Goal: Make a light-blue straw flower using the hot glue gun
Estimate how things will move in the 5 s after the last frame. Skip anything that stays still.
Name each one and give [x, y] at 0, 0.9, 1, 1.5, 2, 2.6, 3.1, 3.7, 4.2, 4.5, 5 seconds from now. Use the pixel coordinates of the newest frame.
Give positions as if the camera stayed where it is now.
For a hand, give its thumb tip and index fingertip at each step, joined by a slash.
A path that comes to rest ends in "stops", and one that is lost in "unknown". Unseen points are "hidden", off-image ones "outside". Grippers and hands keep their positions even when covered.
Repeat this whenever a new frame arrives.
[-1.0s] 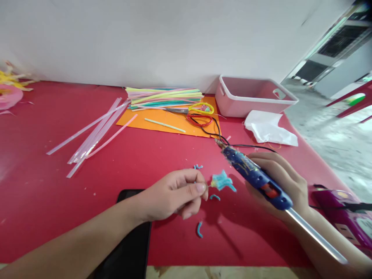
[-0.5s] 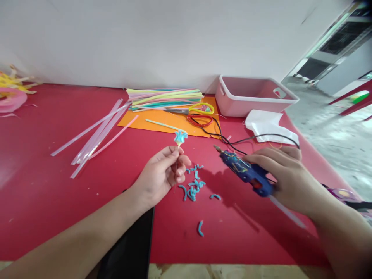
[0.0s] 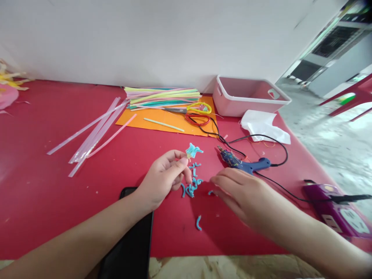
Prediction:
light-blue straw flower: [192, 151] [206, 161] [208, 164] [210, 169] [211, 170] [211, 170] [214, 172] [200, 156] [188, 147] [193, 150] [196, 154]
curved light-blue straw piece: [212, 192] [215, 180] [215, 178] [214, 176] [213, 173] [213, 173] [216, 175] hidden hidden hidden hidden
curved light-blue straw piece: [198, 223] [198, 223] [198, 223] [198, 223] [198, 223] [198, 223] [198, 223] [198, 223] [200, 225] [202, 200] [223, 174]
left hand: [191, 159]/[185, 164] [203, 170]/[194, 176] [203, 173]/[196, 180] [206, 182]/[197, 188] [206, 182]/[199, 189] [205, 182]/[198, 190] [207, 183]/[198, 189] [196, 165]/[194, 172] [186, 158]/[184, 163] [188, 160]/[187, 166] [195, 161]/[191, 170]
right hand: [228, 188]/[213, 187] [225, 185]/[223, 188] [225, 184]/[225, 185] [222, 178]/[225, 182] [218, 177]/[219, 178] [219, 175]/[222, 180] [219, 178]/[224, 186] [224, 181]/[231, 172] [203, 216]/[199, 228] [212, 196]/[195, 200] [224, 182]/[224, 172]

